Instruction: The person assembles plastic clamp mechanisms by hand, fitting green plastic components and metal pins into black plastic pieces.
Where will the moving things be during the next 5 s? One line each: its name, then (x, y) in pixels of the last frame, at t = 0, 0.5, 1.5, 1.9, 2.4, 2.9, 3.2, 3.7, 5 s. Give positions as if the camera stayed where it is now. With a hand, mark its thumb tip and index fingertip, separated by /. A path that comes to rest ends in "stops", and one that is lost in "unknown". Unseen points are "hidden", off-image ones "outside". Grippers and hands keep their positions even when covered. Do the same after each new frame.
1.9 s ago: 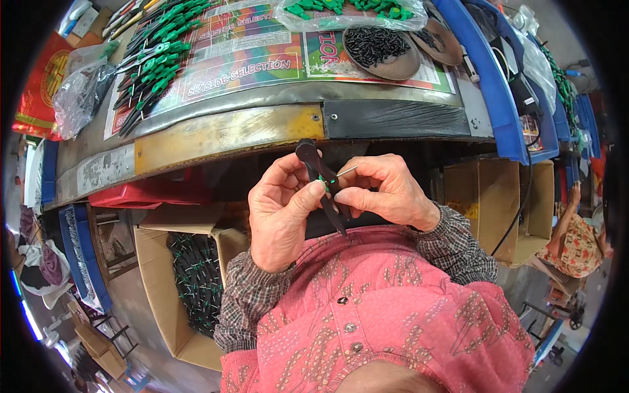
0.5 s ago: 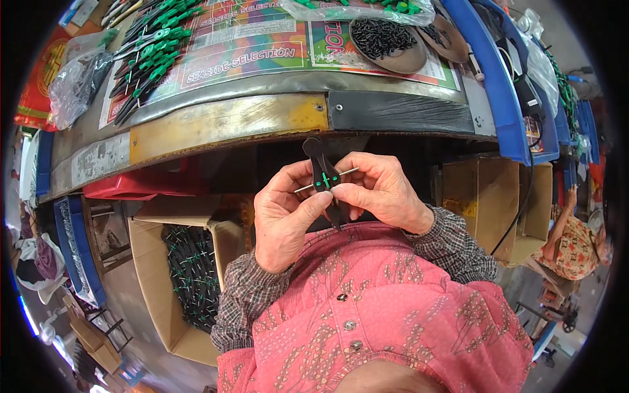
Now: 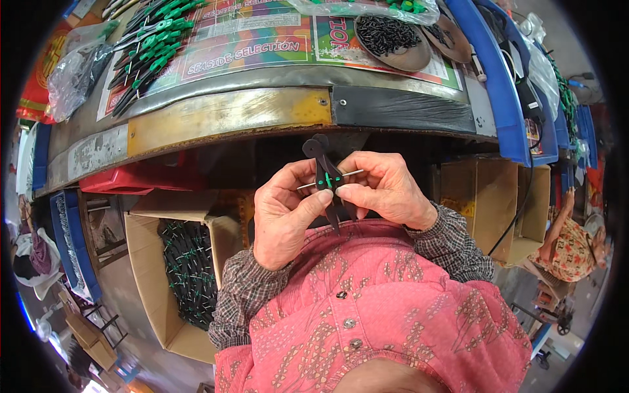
black plastic clamp with green fittings and metal pin: (327, 181) (326, 182) (328, 183) (329, 179) (327, 180) (320, 177) (328, 177) (330, 178) (331, 168)
left hand: (327, 195)/(322, 164) (325, 195)/(321, 168) (325, 196)/(320, 162) (325, 194)/(321, 162) (323, 193)/(321, 165) (322, 186)/(311, 165) (314, 187)/(317, 169) (325, 195)/(321, 172) (328, 198)/(318, 161)
right hand: (341, 191)/(335, 185) (340, 194)/(334, 186) (333, 193)/(326, 177) (331, 190)/(329, 177) (328, 189)/(334, 182) (322, 198)/(331, 180) (324, 193)/(331, 178) (326, 188)/(332, 179) (324, 177)/(329, 160)

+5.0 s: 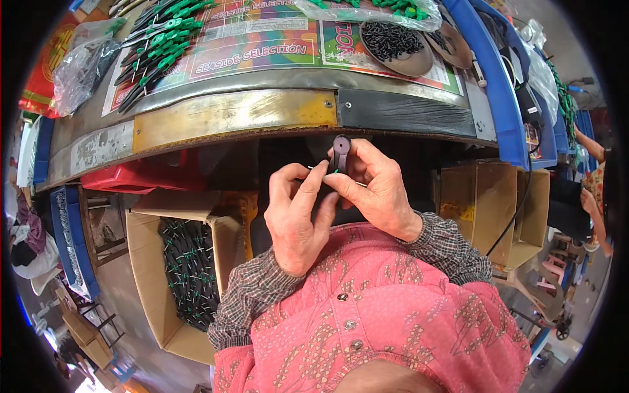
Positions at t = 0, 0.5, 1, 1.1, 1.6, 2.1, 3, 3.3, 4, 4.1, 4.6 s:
black plastic clamp with green fittings and metal pin: (335, 169) (324, 175) (320, 177) (320, 178) (330, 175) stops
left hand: (332, 199)/(323, 162) (326, 195)/(311, 163) (323, 192)/(318, 174) (321, 193)/(320, 181) (332, 200)/(334, 192) (331, 197)/(333, 191) (324, 197)/(324, 190) (323, 198)/(324, 197) (320, 197)/(320, 193) (321, 197)/(320, 191) (328, 199)/(324, 197)
right hand: (329, 177)/(334, 161) (331, 211)/(323, 158) (337, 182)/(332, 172) (336, 182)/(333, 172) (327, 185)/(334, 181) (325, 181)/(332, 181) (331, 184)/(333, 178) (331, 186)/(336, 180) (334, 181)/(329, 179) (334, 180)/(329, 177) (324, 183)/(330, 182)

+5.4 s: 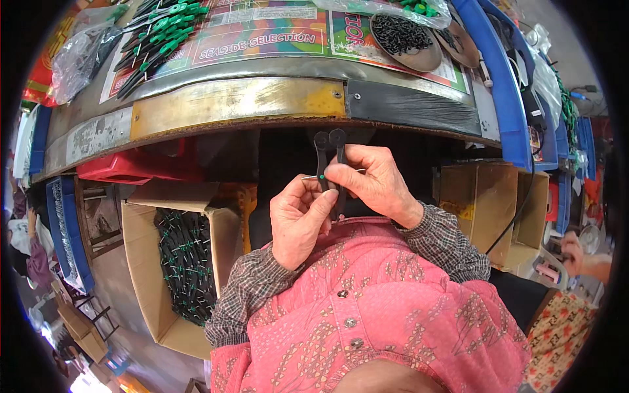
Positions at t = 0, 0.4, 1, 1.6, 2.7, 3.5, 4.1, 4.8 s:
left hand: (332, 194)/(327, 191) (332, 193)/(328, 192) (333, 193)/(327, 194) (329, 189)/(326, 175) (325, 192)/(325, 182) (321, 190)/(320, 179) stops

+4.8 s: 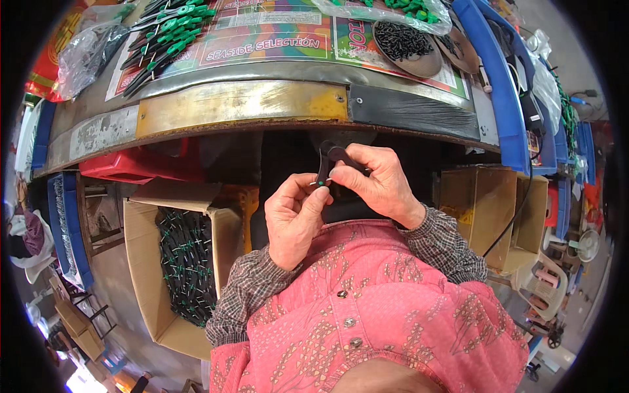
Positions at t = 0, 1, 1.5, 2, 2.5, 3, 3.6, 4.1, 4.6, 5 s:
right hand: (332, 178)/(338, 172) (334, 183)/(339, 174) (335, 187)/(341, 176) (333, 178)/(339, 180) (335, 190)/(337, 183) (333, 186)/(340, 183) (333, 192)/(340, 182) stops

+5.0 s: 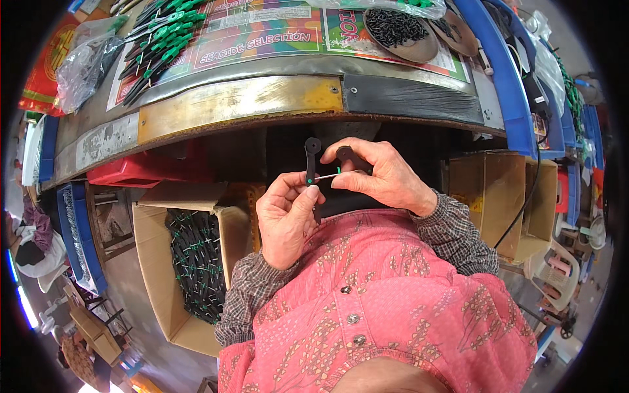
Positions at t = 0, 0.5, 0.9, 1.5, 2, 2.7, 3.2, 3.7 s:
black plastic clamp with green fittings and metal pin: (335, 173) (336, 174) (336, 176) (335, 176) (331, 177) (324, 183) (310, 196) (311, 198)
left hand: (313, 188)/(312, 178) (312, 190)/(311, 179) (312, 191)/(310, 177) (309, 191)/(307, 179) (305, 189)/(302, 179) (292, 196)/(296, 181) (288, 208)/(290, 190) (290, 206)/(292, 193)
right hand: (335, 184)/(340, 174) (336, 180)/(341, 176) (334, 182)/(339, 179) (335, 187)/(339, 182) (332, 183)/(335, 181) (331, 194)/(335, 183) (318, 211)/(325, 190) (317, 215)/(319, 190)

